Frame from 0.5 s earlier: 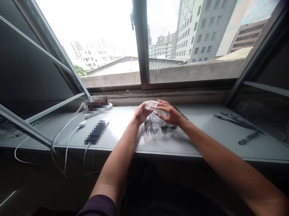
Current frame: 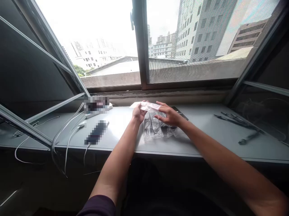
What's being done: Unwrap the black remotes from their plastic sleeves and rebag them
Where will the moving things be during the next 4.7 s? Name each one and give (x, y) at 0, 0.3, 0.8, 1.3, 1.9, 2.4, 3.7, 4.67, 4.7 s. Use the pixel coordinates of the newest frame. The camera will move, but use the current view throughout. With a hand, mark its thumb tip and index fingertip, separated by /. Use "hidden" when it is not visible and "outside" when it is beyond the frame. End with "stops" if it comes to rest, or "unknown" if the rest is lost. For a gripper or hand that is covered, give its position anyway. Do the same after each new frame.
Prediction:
left hand: (141, 103)/(144, 101) (138, 103)/(141, 100) (131, 106)/(134, 102) (127, 108)/(132, 102) (129, 106)/(134, 102) (146, 103)/(148, 101) (143, 101)/(145, 100) (149, 103)/(149, 101) (149, 103)/(149, 101)

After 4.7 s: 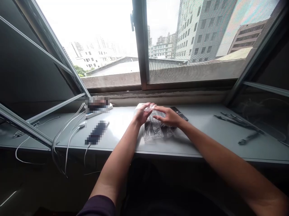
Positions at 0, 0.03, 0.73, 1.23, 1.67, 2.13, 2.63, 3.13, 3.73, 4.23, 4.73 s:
black remote control: (180, 113) (180, 113) (177, 112) (176, 108) (173, 105) (172, 103) (171, 104) (168, 105) (166, 105) (166, 106) (164, 108)
left hand: (149, 104)/(149, 102) (149, 104)/(149, 102) (147, 103)/(146, 103) (146, 103)/(146, 102) (146, 103)/(145, 102) (146, 103)/(145, 102) (146, 103)/(145, 102) (146, 103)/(144, 102) (146, 103)/(144, 103) (144, 103)/(143, 103) (143, 103)/(143, 102)
right hand: (154, 117)/(150, 110) (154, 116)/(151, 109) (171, 113)/(172, 110) (176, 114)/(177, 111) (175, 99)/(168, 103) (173, 98)/(167, 99) (171, 101)/(169, 102) (169, 100)/(166, 102) (166, 105)/(165, 104) (162, 109)/(163, 104) (160, 112)/(160, 107)

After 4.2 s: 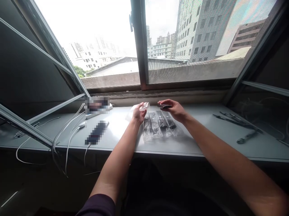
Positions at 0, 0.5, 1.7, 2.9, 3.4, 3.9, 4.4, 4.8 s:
black remote control: (165, 106) (164, 108) (167, 104) (164, 106) (158, 107) (157, 108) (155, 109) (152, 106)
left hand: (143, 103)/(143, 103) (142, 103)/(142, 102) (143, 103)/(143, 102) (143, 103)/(142, 102) (140, 103)/(140, 102) (139, 103)/(138, 102) (151, 103)/(149, 101) (145, 100)/(142, 99)
right hand: (161, 109)/(162, 104) (159, 112)/(159, 107) (168, 99)/(165, 102) (160, 108)/(161, 103) (159, 106)/(158, 103) (158, 109)/(158, 106) (157, 110)/(156, 107) (157, 110)/(159, 109)

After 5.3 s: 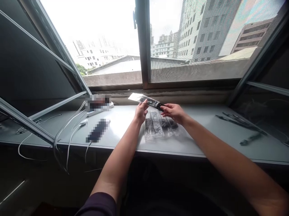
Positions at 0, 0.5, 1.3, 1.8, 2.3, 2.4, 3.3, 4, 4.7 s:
clear plastic sleeve: (141, 99) (144, 101) (151, 100) (147, 100) (146, 99) (146, 99) (148, 101) (148, 101) (157, 108)
black remote control: (152, 103) (149, 103) (150, 99) (145, 99) (146, 99) (146, 99) (147, 100) (147, 100) (157, 108)
left hand: (148, 100)/(146, 100) (148, 101)/(147, 102) (159, 106)/(158, 107) (154, 104)/(152, 104) (157, 108)/(154, 106) (158, 108)/(155, 106) (156, 105)/(154, 105) (156, 105)/(152, 104) (158, 106)/(157, 105)
right hand: (159, 107)/(161, 108) (159, 108)/(159, 106) (156, 109)/(160, 111) (159, 106)/(161, 109) (157, 109)/(158, 105) (158, 108)/(158, 105) (159, 107)/(159, 101) (159, 107)/(158, 109) (161, 103)/(161, 103)

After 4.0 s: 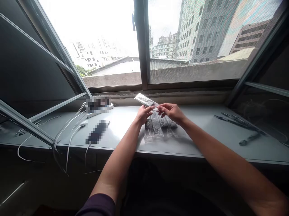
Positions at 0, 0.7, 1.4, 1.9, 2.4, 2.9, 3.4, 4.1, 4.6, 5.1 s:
clear plastic sleeve: (147, 101) (156, 109) (172, 106) (179, 123) (178, 122) (176, 125) (174, 125) (174, 125) (174, 122) (175, 121)
black remote control: (147, 101) (156, 109) (172, 106) (179, 123) (177, 122) (175, 124) (174, 123) (173, 123) (174, 121) (174, 121)
black remote in plastic sleeve: (171, 122) (171, 122) (171, 122) (171, 122) (171, 122) (169, 122) (167, 122) (167, 121) (166, 118) (166, 118)
black remote in plastic sleeve: (163, 122) (163, 122) (163, 122) (163, 122) (163, 122) (162, 122) (161, 120) (160, 120) stops
left hand: (155, 106)/(152, 104) (157, 106)/(156, 106) (157, 104)/(155, 103) (158, 114)/(157, 111) (161, 117)/(159, 114) (160, 116)/(158, 112) (158, 114)/(157, 112) (151, 115)/(156, 113) (152, 112)/(154, 111) (151, 111)/(153, 111)
right hand: (158, 107)/(157, 109) (160, 104)/(160, 104) (171, 104)/(170, 100) (170, 115)/(175, 110) (168, 115)/(171, 108) (160, 118)/(161, 112) (158, 117)/(157, 111) (157, 117)/(158, 112) (167, 111)/(166, 104) (168, 115)/(171, 108)

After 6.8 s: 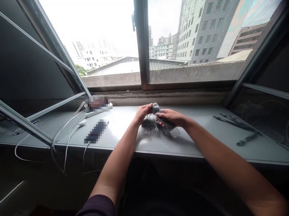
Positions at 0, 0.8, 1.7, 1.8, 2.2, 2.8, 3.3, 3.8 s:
clear plastic sleeve: (163, 119) (159, 115) (153, 110) (152, 110) (150, 106) (148, 104) (146, 103) (141, 104)
black remote control: (163, 119) (163, 118) (162, 119) (162, 119) (163, 119) (165, 120) (167, 121) (170, 112)
left hand: (153, 104)/(155, 106) (152, 102)/(157, 104) (149, 101)/(154, 103) (149, 100)/(154, 104) (152, 103)/(155, 106) (153, 103)/(154, 109) (152, 103)/(152, 107) (143, 102)/(143, 104)
right hand: (155, 115)/(157, 116) (155, 117)/(157, 118) (155, 118)/(158, 121) (155, 118)/(158, 120) (154, 117)/(158, 120) (155, 117)/(157, 119) (155, 116)/(157, 118) (162, 102)/(160, 104)

